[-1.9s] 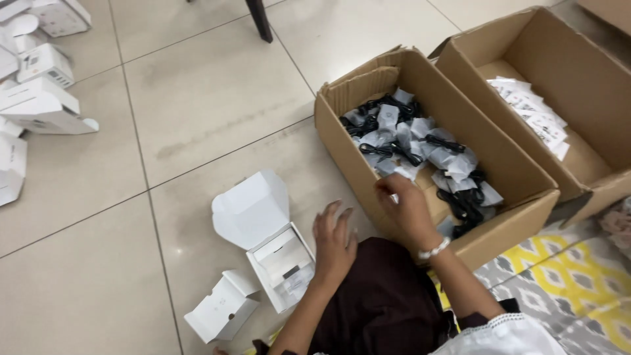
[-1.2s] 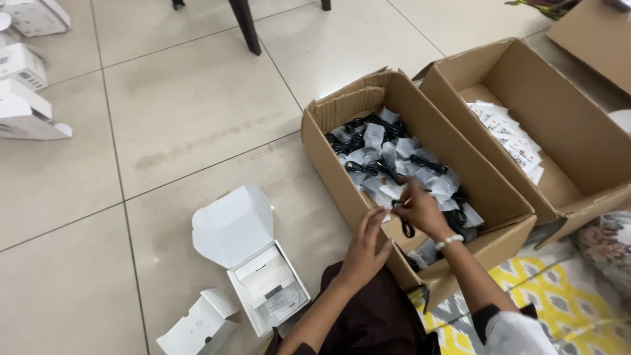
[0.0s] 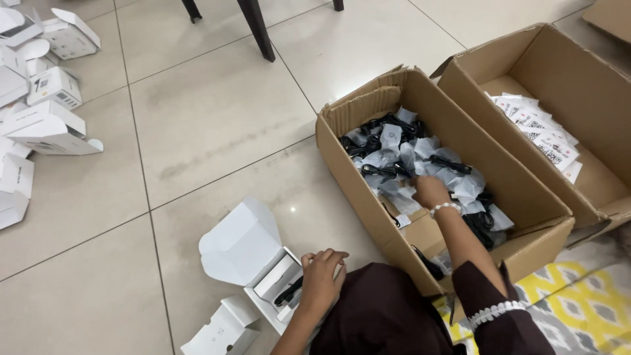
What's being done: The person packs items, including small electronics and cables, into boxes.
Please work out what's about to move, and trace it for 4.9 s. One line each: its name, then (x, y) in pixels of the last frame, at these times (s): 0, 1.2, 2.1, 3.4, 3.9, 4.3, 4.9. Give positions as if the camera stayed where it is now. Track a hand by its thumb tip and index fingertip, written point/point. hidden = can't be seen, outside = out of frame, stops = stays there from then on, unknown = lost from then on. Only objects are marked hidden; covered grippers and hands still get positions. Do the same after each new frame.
white product box with QR-code lid: (271, 281) (271, 281) (282, 280) (293, 275) (283, 279) stops
white folded cardboard insert: (222, 332) (222, 332) (222, 332) (222, 332) (222, 332) (223, 334) (284, 284)
plastic-wrapped adapter: (408, 189) (253, 309) (289, 293) (292, 283) (284, 285) (290, 282) hidden
left hand: (344, 266)/(347, 257) (261, 317)/(246, 289) (274, 312)/(259, 282) (285, 300)/(277, 294) (290, 306)/(258, 283) outside/(176, 332) (267, 314)/(249, 266)
right hand: (415, 195)/(410, 185) (278, 301)/(265, 299) (300, 306)/(289, 282) (306, 284)/(301, 275) (294, 298)/(283, 273) (249, 318)/(208, 300) (315, 296)/(301, 250)

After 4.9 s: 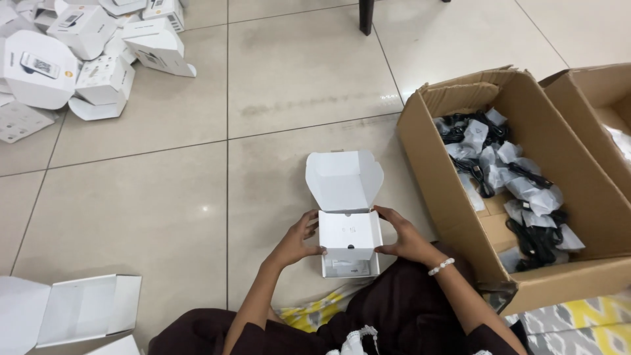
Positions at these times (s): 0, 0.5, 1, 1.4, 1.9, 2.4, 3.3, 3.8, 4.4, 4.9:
white product box with QR-code lid: (348, 232) (348, 232) (348, 231) (348, 228) (345, 225) (350, 248) (343, 235) (344, 233) (342, 234) (340, 221)
left hand: (328, 254)/(318, 209) (324, 253)/(321, 210) (326, 253)/(322, 205) (335, 246)/(311, 192) (324, 190)/(315, 189) (329, 251)/(327, 242) (329, 232)/(320, 217) (338, 238)/(321, 216) (336, 274)/(323, 234) (319, 241)/(306, 220)
right hand: (377, 252)/(374, 207) (371, 254)/(370, 211) (363, 263)/(364, 201) (356, 226)/(389, 180) (365, 176)/(367, 168) (373, 254)/(371, 244) (362, 239)/(361, 229) (360, 244)/(364, 234) (365, 273)/(358, 228) (363, 243)/(359, 212)

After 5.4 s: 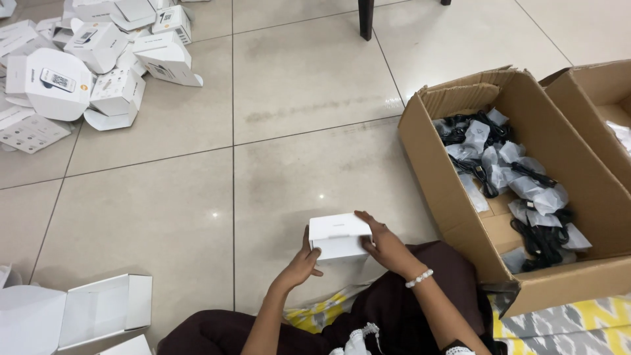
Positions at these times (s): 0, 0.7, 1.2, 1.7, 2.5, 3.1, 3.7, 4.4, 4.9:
white product box with QR-code lid: (339, 237) (331, 225) (374, 231) outside hidden hidden hidden hidden hidden
white product box with QR-code lid: hidden hidden hidden hidden hidden outside (121, 227) (226, 221) (314, 235)
left hand: (319, 248)/(307, 227) (306, 239)/(307, 229) (366, 276)/(326, 238) outside/(617, 349) (404, 316)/(403, 287) (305, 299)/(297, 281) (141, 233)/(109, 226) (241, 243)/(224, 215) (288, 229)/(288, 223)
right hand: (358, 249)/(357, 215) (357, 237)/(359, 229) (405, 259)/(415, 223) outside (424, 279)/(419, 271) (288, 285)/(282, 281) (267, 275)/(263, 272) (266, 202)/(269, 203) (328, 279)/(327, 271)

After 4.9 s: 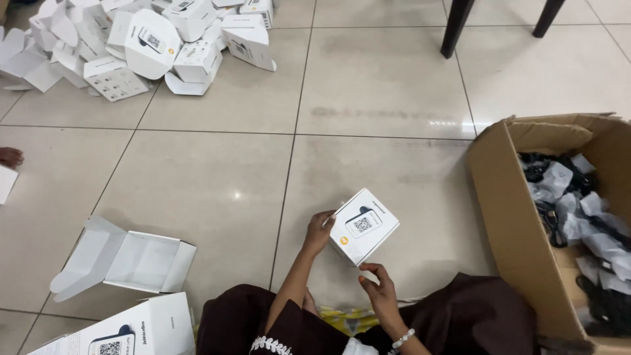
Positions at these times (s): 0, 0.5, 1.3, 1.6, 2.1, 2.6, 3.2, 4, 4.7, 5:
white product box with QR-code lid: (363, 227) (366, 231) (379, 235) (361, 243) hidden hidden hidden hidden hidden hidden
open empty white box: (145, 261) (145, 261) (145, 261) (145, 261) (145, 261) (145, 261) (145, 261) (114, 172) outside outside
unclosed white box with QR-code lid: (123, 335) (123, 335) (123, 335) (123, 335) (123, 335) (89, 307) (20, 226) (63, 228) stops
left hand: (334, 216)/(334, 211) (341, 242)/(336, 238) (305, 266)/(297, 250) outside outside outside outside unknown
right hand: (367, 272)/(367, 265) (383, 236)/(391, 236) (402, 243)/(401, 252) (337, 246)/(343, 228) (195, 276)/(207, 283) (158, 266)/(165, 274) (66, 208)/(89, 197) (166, 189)/(166, 174) (6, 233)/outside outside/(62, 354)

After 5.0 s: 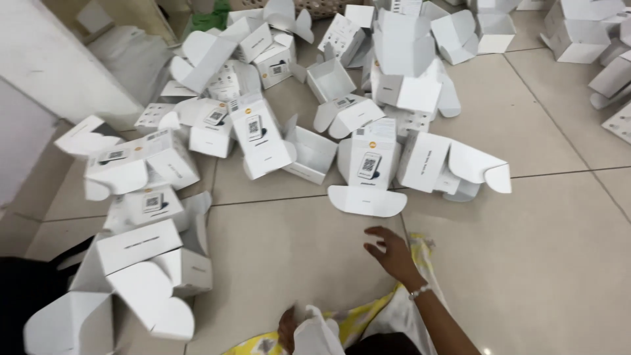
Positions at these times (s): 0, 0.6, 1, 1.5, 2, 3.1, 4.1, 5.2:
unclosed white box with rounded flaps: (153, 268) (238, 254) (317, 161) (320, 110) (312, 125) hidden hidden hidden
left hand: (283, 330)/(268, 326) (237, 258)/(210, 255) (303, 164)/(280, 174) (334, 139)/(318, 128) (395, 245)/(395, 228) outside outside outside
right hand: (367, 240)/(369, 227) (315, 314)/(314, 304) (386, 286)/(386, 277) (438, 287)/(437, 281) (484, 334)/(483, 325) outside outside outside

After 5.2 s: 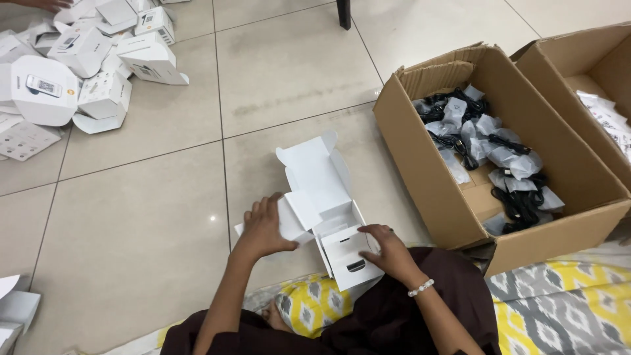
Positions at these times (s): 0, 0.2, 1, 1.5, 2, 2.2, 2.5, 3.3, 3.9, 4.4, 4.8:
white product box with QR-code lid: (340, 232) (340, 232) (339, 226) (342, 223) (339, 217) (335, 222) stops
white folded cardboard insert: (291, 217) (273, 251) (271, 263) (271, 263) (271, 263) (271, 263) (271, 263) (271, 263) (271, 263) hidden hidden
white slotted cardboard tray: (351, 258) (348, 256) (346, 250) (346, 246) (346, 226) (335, 232) stops
coiled black cable: hidden hidden hidden hidden hidden hidden hidden (401, 207) (328, 245) stops
left hand: (297, 253)/(280, 197) (286, 272)/(273, 225) (317, 247)/(317, 224) (316, 255)/(320, 224) (340, 243)/(339, 215) (395, 211)/(401, 189) (468, 198)/(478, 193) (391, 213)/(392, 188) (380, 225)/(379, 214) (463, 186)/(470, 179) (470, 192)/(476, 173)
right hand: (364, 250)/(364, 229) (365, 272)/(357, 260) (361, 253)/(354, 248) (363, 253)/(354, 249) (357, 240)/(352, 235) (403, 220)/(399, 210) (487, 171)/(483, 164) (415, 210)/(415, 199) (393, 211)/(390, 204) (449, 186)/(457, 177) (442, 176)/(448, 173)

